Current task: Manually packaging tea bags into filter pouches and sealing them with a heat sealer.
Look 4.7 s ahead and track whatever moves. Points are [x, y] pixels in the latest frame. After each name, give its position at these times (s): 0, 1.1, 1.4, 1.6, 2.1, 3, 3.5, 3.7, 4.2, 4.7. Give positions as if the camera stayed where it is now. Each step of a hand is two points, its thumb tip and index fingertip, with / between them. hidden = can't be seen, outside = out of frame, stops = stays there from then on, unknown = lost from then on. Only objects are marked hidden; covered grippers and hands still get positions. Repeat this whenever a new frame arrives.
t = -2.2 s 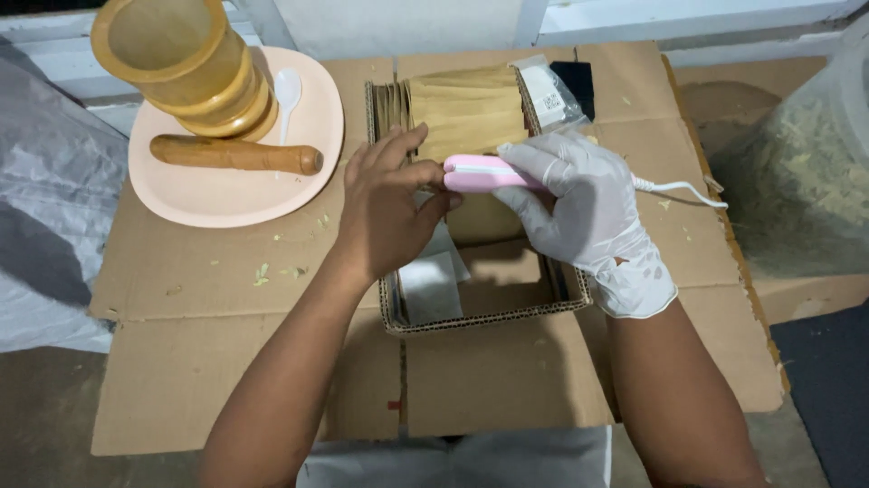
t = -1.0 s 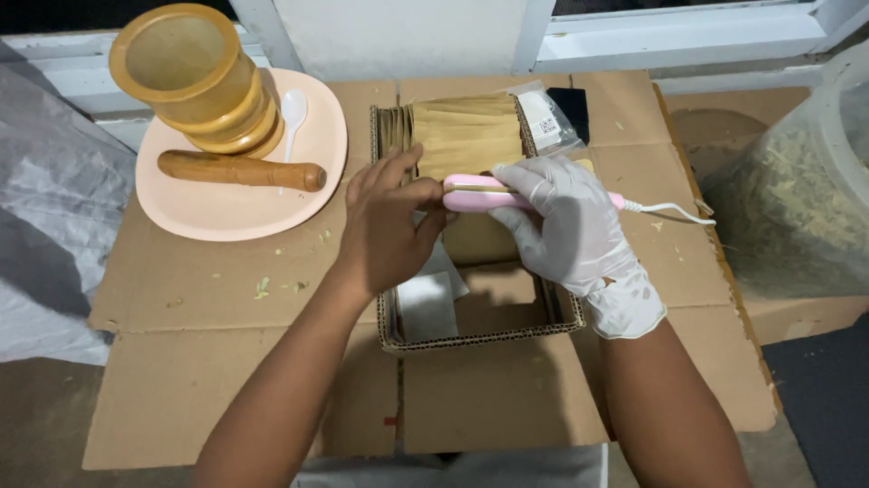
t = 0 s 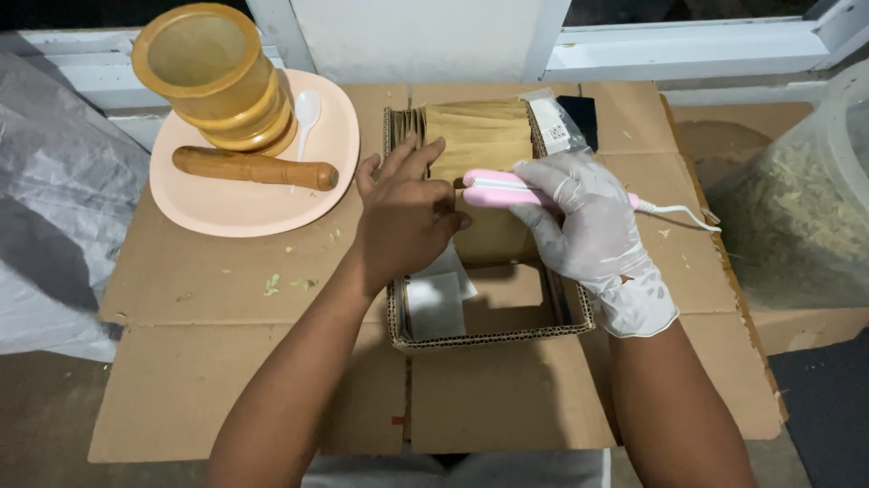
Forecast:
left hand: [465, 222]/[451, 213] [467, 212]/[460, 207] [466, 214]/[459, 210] [463, 213]/[458, 210] [482, 219]/[470, 176] [478, 205]/[475, 190] [479, 204]/[472, 197] [476, 206]/[474, 200] [480, 207]/[472, 192] [478, 206]/[472, 192]
right hand: [512, 202]/[513, 172] [513, 206]/[515, 174] [511, 208]/[513, 177] [513, 206]/[514, 176] [512, 206]/[512, 181] [500, 209]/[507, 140] [500, 202]/[511, 170] [505, 204]/[514, 175] stops

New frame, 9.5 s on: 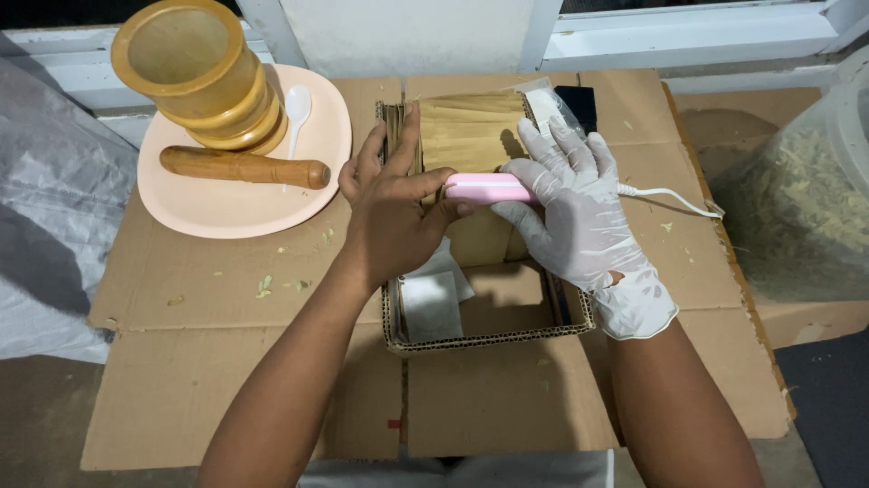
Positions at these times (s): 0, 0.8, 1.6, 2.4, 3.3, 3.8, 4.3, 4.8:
pink mini heat sealer: [517, 188] [517, 188] [518, 188] [521, 188] [520, 188] [539, 189] [553, 184] [643, 185]
left hand: [472, 206]/[467, 190] [471, 206]/[464, 188] [470, 206]/[467, 189] [470, 206]/[465, 188] [472, 206]/[467, 189] [471, 211]/[450, 218] [471, 220]/[451, 194] [573, 178]/[559, 120]
right hand: [506, 203]/[511, 170] [506, 201]/[510, 168] [507, 202]/[510, 170] [505, 200]/[509, 169] [506, 201]/[510, 169] [511, 202]/[504, 161] [522, 198]/[530, 142] [583, 215]/[580, 153]

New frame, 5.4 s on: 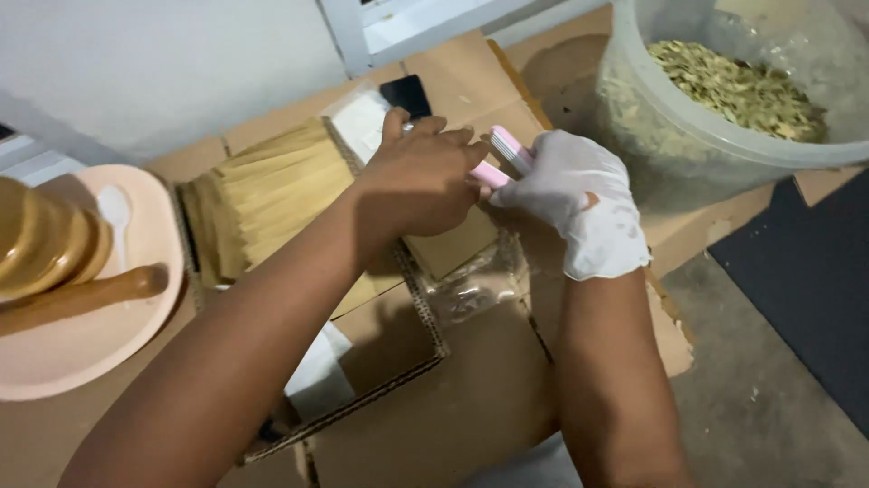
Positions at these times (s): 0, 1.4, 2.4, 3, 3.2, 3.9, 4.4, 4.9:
pink mini heat sealer: [513, 165] [526, 210] stops
brown kraft paper pouch: [373, 278] [373, 278] [331, 263] [329, 281] [326, 285] [315, 297] [245, 323] [245, 323]
left hand: [479, 183]/[486, 155] [266, 293]/[214, 213] [255, 281]/[257, 280] [264, 295]/[267, 272] [272, 295]/[274, 275] [274, 306]/[273, 301] [226, 310]/[240, 295] [149, 331]/[194, 313]
right hand: [486, 194]/[521, 179] [303, 264]/[286, 255] [325, 259]/[266, 229] [333, 270]/[323, 256] [330, 274]/[332, 262] [359, 269]/[351, 258] [315, 278]/[312, 265] [335, 396]/[311, 388]

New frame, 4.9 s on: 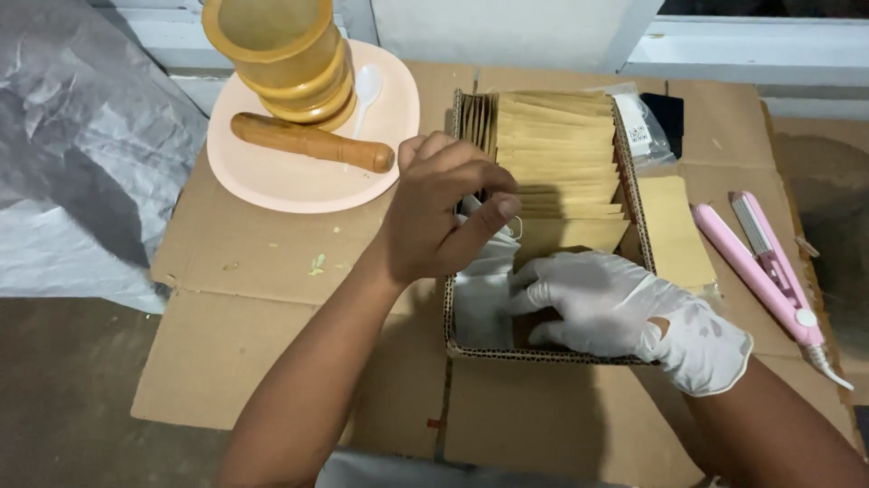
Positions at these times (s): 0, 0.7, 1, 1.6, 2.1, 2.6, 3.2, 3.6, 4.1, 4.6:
bunch of white tea bags: [485, 282] [486, 277] [486, 275] [486, 274] [484, 268] [483, 246] [489, 256] [488, 262] [485, 261] [494, 254]
left hand: [515, 200]/[513, 205] [506, 250]/[497, 234] [485, 261]/[480, 249] [479, 256]/[478, 246] [480, 253]/[482, 232] [479, 262]/[495, 215] [480, 253]/[493, 215] [477, 247]/[489, 219] [479, 246]/[490, 232] [482, 240]/[503, 220]
right hand: [533, 340]/[502, 321] [512, 327]/[506, 302] [510, 332]/[506, 299] [509, 321]/[503, 281] [521, 324]/[510, 288] [522, 313]/[492, 261] [530, 297]/[517, 271] [524, 313]/[503, 285] [530, 305]/[510, 292] [522, 318]/[504, 283]

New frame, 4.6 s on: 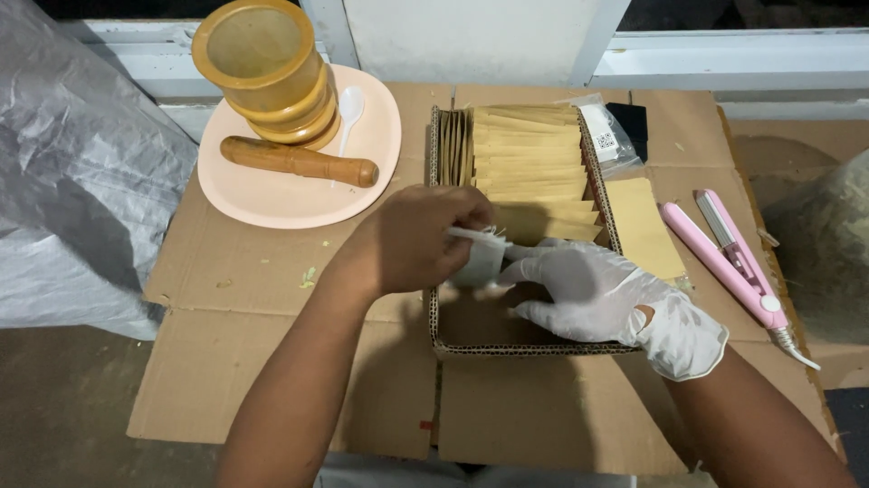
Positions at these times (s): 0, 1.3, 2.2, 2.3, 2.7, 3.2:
left hand: [465, 243]/[483, 224] [463, 243]/[480, 225] [462, 241]/[468, 233] [461, 240]/[469, 234] [467, 251]/[472, 228] [588, 370]/[552, 207]
right hand: [507, 316]/[489, 284] [502, 307]/[484, 277] [508, 311]/[475, 277] [517, 311]/[482, 277] [538, 303]/[512, 272] [566, 297]/[571, 231]

